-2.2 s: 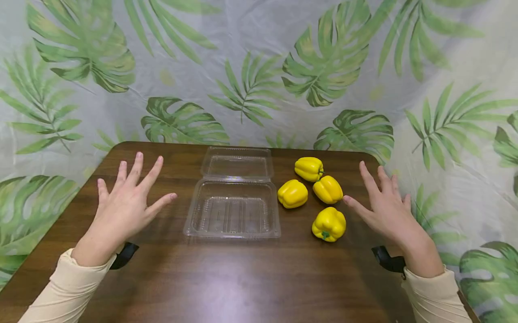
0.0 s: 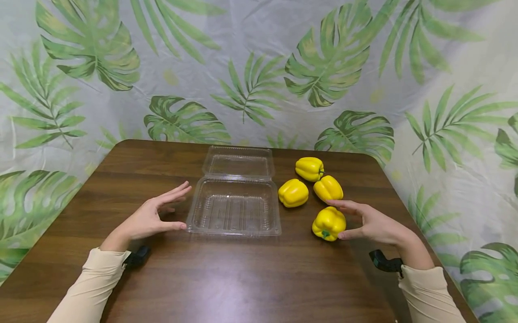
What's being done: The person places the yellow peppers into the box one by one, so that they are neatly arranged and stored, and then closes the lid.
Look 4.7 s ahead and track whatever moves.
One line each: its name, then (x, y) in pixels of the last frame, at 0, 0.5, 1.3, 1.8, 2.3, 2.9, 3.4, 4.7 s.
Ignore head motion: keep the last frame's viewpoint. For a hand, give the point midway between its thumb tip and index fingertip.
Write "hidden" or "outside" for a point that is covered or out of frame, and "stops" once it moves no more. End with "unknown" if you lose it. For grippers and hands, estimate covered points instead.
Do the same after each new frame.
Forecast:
yellow bell pepper: (329, 224) (329, 224) (325, 226) (324, 225) (324, 223) (323, 218) (323, 216) (313, 198)
left hand: (194, 205) (197, 209) (199, 214) stops
right hand: (334, 216) (334, 219) (335, 221) (330, 221) (328, 219) (328, 215) (327, 213) (319, 196)

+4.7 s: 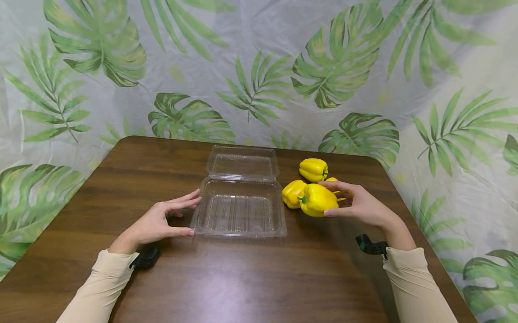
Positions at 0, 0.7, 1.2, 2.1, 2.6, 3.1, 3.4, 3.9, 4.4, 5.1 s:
yellow bell pepper: (318, 200) (298, 186) (284, 182) (272, 179) (265, 178) (258, 176) (252, 176) (246, 177) (241, 180) (231, 189)
right hand: (324, 197) (304, 184) (289, 180) (275, 176) (269, 174) (261, 173) (256, 173) (249, 174) (243, 177) (235, 185)

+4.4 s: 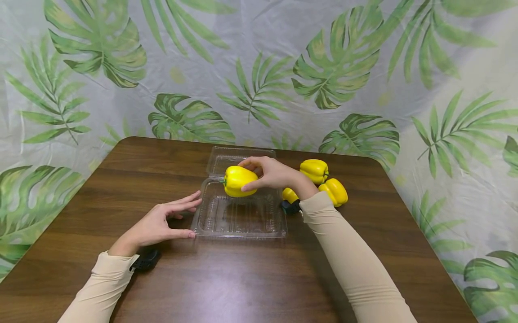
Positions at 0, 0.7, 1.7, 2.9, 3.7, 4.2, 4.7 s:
yellow bell pepper: (241, 181) (232, 190) (230, 197) stops
right hand: (244, 178) (236, 186) (232, 192) (230, 194) stops

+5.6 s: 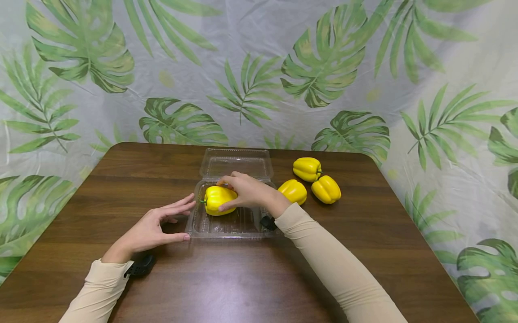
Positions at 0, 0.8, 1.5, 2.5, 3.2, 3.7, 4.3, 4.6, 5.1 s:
right hand: (222, 197) (237, 185) (268, 172) (291, 178) (294, 184) (293, 186) (295, 185) (301, 183) (301, 188)

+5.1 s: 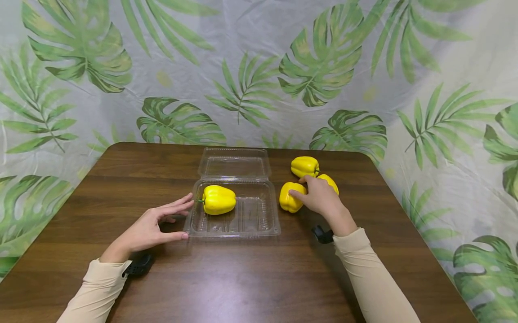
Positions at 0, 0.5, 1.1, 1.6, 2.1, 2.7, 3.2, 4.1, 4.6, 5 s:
yellow bell pepper: (292, 197) (292, 198) (293, 197) (294, 197) (294, 196) (295, 194) (294, 186) (275, 180) (265, 181) (258, 184)
right hand: (299, 186) (298, 187) (297, 187) (296, 189) (294, 191) (295, 189) (294, 182) (273, 177) (263, 179) (255, 182)

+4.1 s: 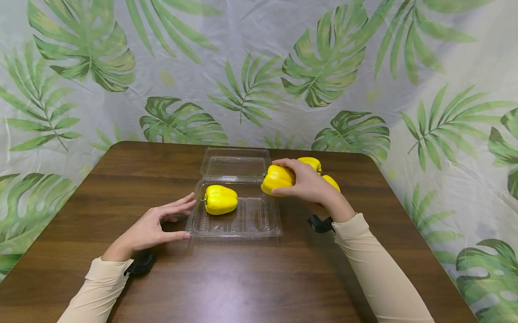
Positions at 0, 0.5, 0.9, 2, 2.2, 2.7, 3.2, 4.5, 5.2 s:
yellow bell pepper: (278, 180) (268, 182) (260, 185) (252, 193) (252, 194) stops
right hand: (275, 177) (265, 179) (257, 182) (249, 191) (248, 193) (248, 197) stops

